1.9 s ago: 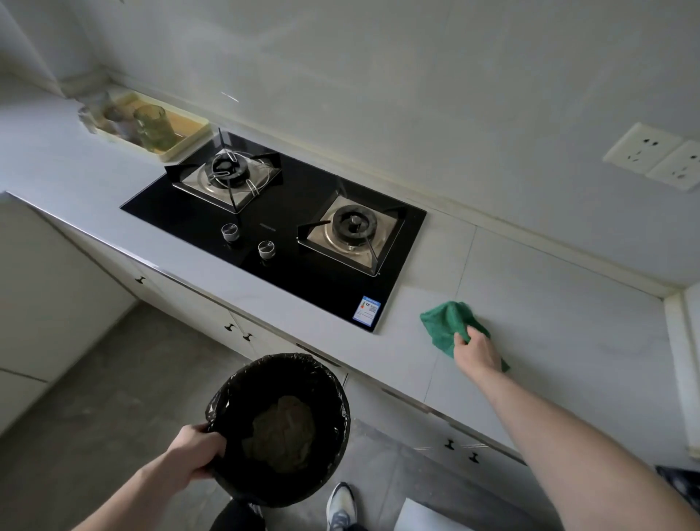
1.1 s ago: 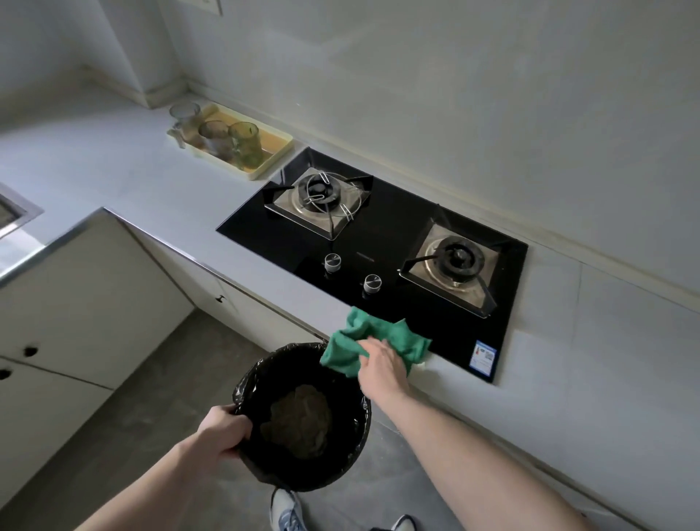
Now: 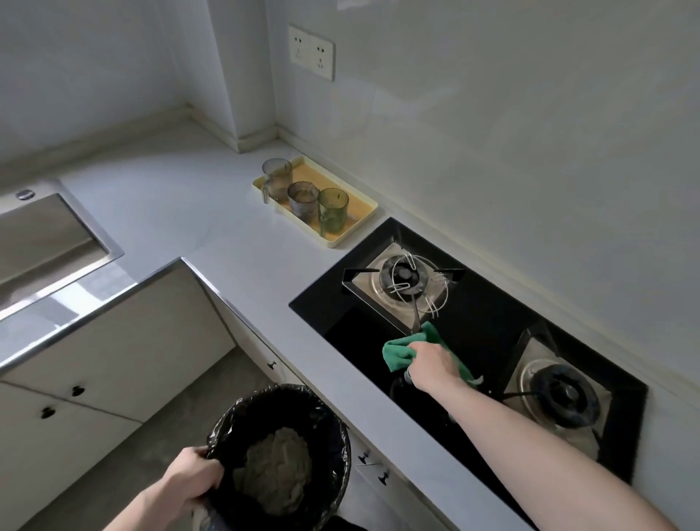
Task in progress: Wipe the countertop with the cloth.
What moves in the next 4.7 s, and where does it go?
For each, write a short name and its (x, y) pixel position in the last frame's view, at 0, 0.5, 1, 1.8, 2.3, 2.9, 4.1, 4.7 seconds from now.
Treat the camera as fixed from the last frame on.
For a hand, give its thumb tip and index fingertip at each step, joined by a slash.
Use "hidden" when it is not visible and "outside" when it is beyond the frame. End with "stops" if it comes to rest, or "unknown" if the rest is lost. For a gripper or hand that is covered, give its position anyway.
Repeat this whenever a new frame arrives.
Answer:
green cloth: (421, 350) (319, 364) (274, 276) (301, 259) (272, 223) (175, 235) outside outside
black trash bin with liner: (278, 462) (257, 434) (207, 397) (198, 366) (186, 355) (132, 386) outside outside
left hand: (211, 486)/(222, 477) (181, 440)/(199, 427) (114, 397)/(137, 391) (112, 366)/(132, 359) (104, 359)/(114, 358) (33, 406)/(33, 400) outside outside
right hand: (415, 363)/(408, 354) (311, 380)/(297, 360) (288, 285)/(286, 270) (277, 270)/(290, 258) (247, 233)/(260, 221) (154, 256)/(158, 238) outside outside

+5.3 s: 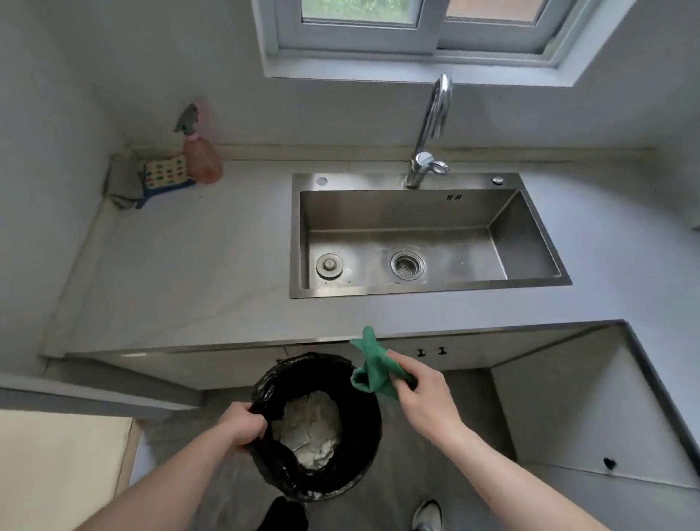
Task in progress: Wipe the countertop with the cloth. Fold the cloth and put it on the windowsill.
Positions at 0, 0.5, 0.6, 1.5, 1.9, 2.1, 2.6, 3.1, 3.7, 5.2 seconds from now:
green cloth: (376, 366) (583, 426) (611, 428) (546, 444) (530, 446) (527, 445) (545, 447) (622, 444) (486, 356) (298, 208)
black trash bin with liner: (316, 427) (478, 457) (515, 458) (493, 436) (482, 436) (490, 435) (483, 443) (483, 443) (483, 443) hidden
left hand: (255, 438)/(266, 428) (418, 453)/(421, 449) (449, 451)/(455, 448) (461, 425)/(460, 423) (450, 430)/(452, 428) (463, 433)/(469, 434) (499, 442)/(480, 421) (646, 420)/(631, 419) (465, 323)/(473, 326) (275, 152)/(283, 152)
right hand: (396, 375)/(381, 354) (598, 440)/(590, 414) (627, 442)/(618, 417) (557, 453)/(553, 441) (541, 453)/(536, 440) (538, 454)/(533, 440) (559, 462)/(554, 444) (641, 460)/(628, 428) (511, 352)/(499, 335) (326, 201)/(327, 166)

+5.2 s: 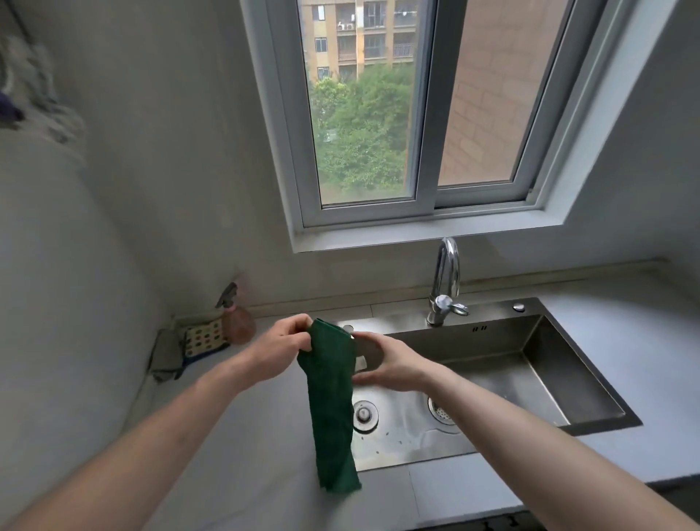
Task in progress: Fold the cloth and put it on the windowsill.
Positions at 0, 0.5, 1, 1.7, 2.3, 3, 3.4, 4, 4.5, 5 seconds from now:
green cloth: (331, 400) (288, 376) (265, 357) (269, 339) (264, 429) (280, 438) (285, 446) (280, 441) (285, 450) (284, 466)
left hand: (307, 347)/(313, 345) (266, 327)/(275, 325) (257, 315)/(263, 313) (243, 290)/(249, 289) (235, 484)/(231, 480) (246, 411)/(241, 406) (244, 424)/(252, 407) (242, 439)/(252, 430) (256, 458)/(261, 442) (252, 470)/(246, 459)
right hand: (356, 381)/(353, 341) (306, 357)/(305, 336) (288, 350)/(288, 311) (300, 312)/(306, 310) (315, 466)/(322, 467) (309, 388)/(301, 384) (306, 407)/(307, 389) (323, 422)/(304, 423) (320, 441)/(311, 434) (317, 440)/(315, 432)

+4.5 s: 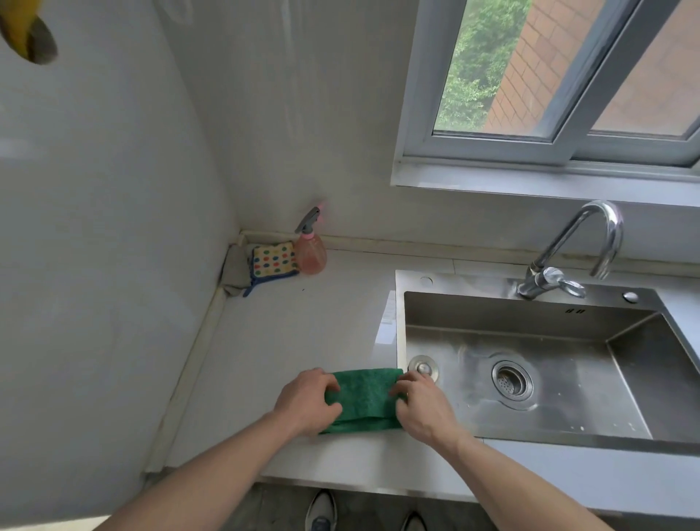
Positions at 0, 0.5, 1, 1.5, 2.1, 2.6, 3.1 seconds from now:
green cloth: (364, 400) (361, 413) (413, 344) (461, 248) (499, 168) (488, 162) (479, 174)
left hand: (336, 402)/(339, 385) (328, 411)/(322, 398) (372, 326)/(370, 322) (412, 236)/(407, 226) (455, 166)/(443, 149) (455, 162)/(439, 143) (445, 185)/(448, 163)
right hand: (403, 400)/(389, 388) (396, 396)/(393, 387) (451, 325)/(452, 328) (508, 253)/(514, 227) (549, 169)/(563, 145) (528, 166)/(537, 142) (512, 190)/(501, 172)

